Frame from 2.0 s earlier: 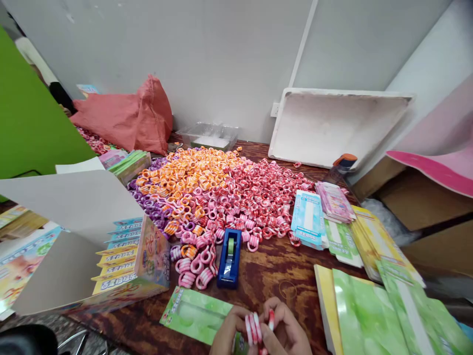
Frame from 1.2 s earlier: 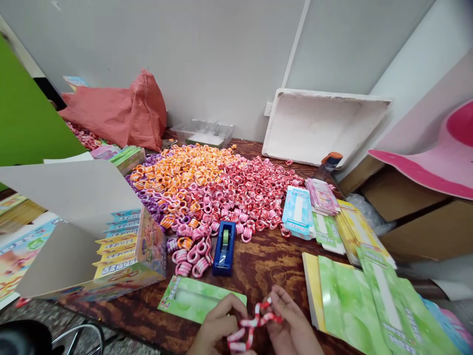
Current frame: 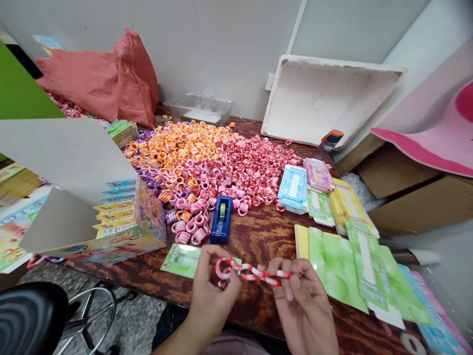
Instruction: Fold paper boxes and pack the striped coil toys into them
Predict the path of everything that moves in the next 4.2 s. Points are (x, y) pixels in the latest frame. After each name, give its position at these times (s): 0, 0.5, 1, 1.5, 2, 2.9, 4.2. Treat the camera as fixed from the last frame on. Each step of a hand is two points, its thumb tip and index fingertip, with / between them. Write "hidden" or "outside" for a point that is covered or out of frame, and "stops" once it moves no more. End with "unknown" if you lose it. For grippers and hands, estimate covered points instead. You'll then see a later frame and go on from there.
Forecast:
red and white striped coil toy: (253, 272) (269, 266) (271, 267) (277, 282) (278, 305) (277, 303) (270, 277)
green paper box with window: (192, 262) (192, 262) (192, 262) (192, 262) (192, 262) (202, 266) (254, 280)
left hand: (236, 267)/(228, 261) (238, 265)/(237, 263) (228, 274)/(248, 264) (265, 308)/(255, 287) (275, 329)/(270, 343) (235, 290)/(234, 269) (257, 294)/(272, 263)
right hand: (292, 273)/(291, 276) (311, 255)/(313, 254) (304, 253)/(311, 255) (297, 245)/(310, 245) (312, 250)/(297, 271) (288, 316)/(275, 293) (292, 282)/(282, 280)

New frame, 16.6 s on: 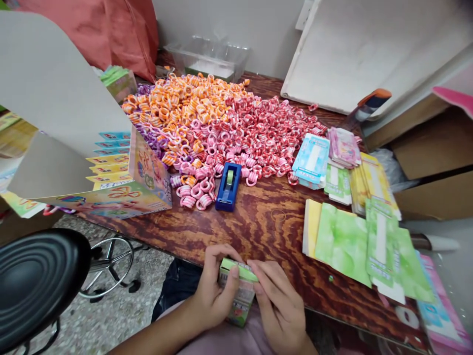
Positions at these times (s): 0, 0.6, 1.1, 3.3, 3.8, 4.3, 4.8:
red and white striped coil toy: hidden hidden hidden (187, 247) (239, 243) (268, 238) (270, 237)
green paper box with window: (237, 290) (239, 292) (256, 292) (216, 230) (248, 238) (270, 237) (274, 239)
left hand: (233, 267)/(237, 258) (239, 284)/(238, 262) (266, 303)/(257, 297) (139, 263)/(139, 239) (221, 254)/(226, 234) (230, 214)/(227, 202) (232, 217)/(237, 207)
right hand: (261, 286)/(249, 267) (259, 284)/(245, 266) (264, 283)/(251, 283) (200, 228)/(211, 208) (245, 225)/(252, 214) (265, 202)/(269, 201) (232, 198)/(230, 206)

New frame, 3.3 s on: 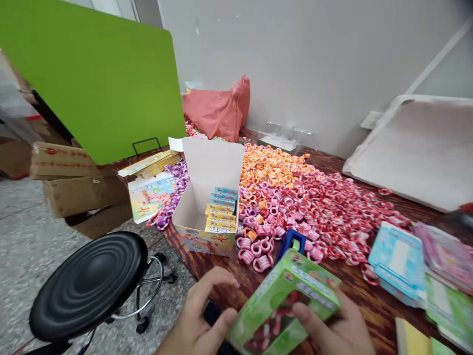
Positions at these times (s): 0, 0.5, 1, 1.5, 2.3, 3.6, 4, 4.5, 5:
red and white striped coil toy: (275, 323) (314, 344) outside outside outside stops
green paper box with window: (285, 309) (312, 339) outside outside stops
blue tape dispenser: (292, 246) (292, 246) (294, 258) (298, 261) stops
left hand: (233, 317)/(233, 289) (294, 351)/(296, 322) (293, 292)/(289, 273) (293, 296)/(300, 286) (291, 289)/(296, 283) (320, 341)/outside (310, 282)/(310, 291) (303, 278)/(305, 282) (303, 268)/(299, 274)
right hand: (292, 306)/(292, 282) (319, 320)/(322, 306) (344, 299)/(342, 296) (310, 278)/(298, 284) (307, 298)/(305, 322) (317, 354)/(312, 324) (308, 294)/(311, 302) (306, 291)/(310, 299) (337, 312)/(344, 316)

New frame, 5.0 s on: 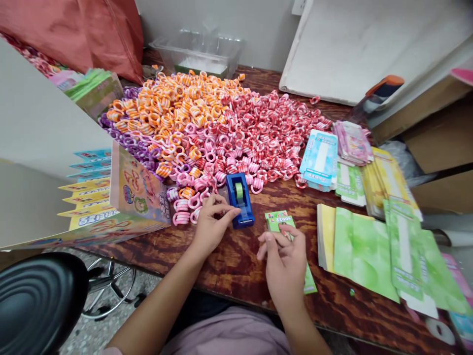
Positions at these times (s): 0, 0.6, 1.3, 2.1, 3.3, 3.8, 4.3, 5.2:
red and white striped coil toy: (289, 255) (289, 255) (294, 252) (283, 269) hidden hidden hidden hidden
green paper box with window: (290, 248) (290, 248) (287, 255) (276, 258) (272, 270) (269, 271) (266, 265) (270, 265)
left hand: (239, 207)/(238, 214) (253, 249)/(253, 248) (283, 275)/(288, 256) (291, 241)/(280, 241) (269, 284)/(279, 277) (267, 286)/(275, 280) (278, 291)/(280, 263) (291, 272)/(277, 241)
right hand: (269, 232)/(276, 231) (318, 263)/(315, 260) (316, 277)/(332, 254) (335, 280)/(373, 262) (309, 282)/(308, 242) (306, 286)/(292, 245) (335, 290)/(326, 295) (328, 323)/(321, 324)

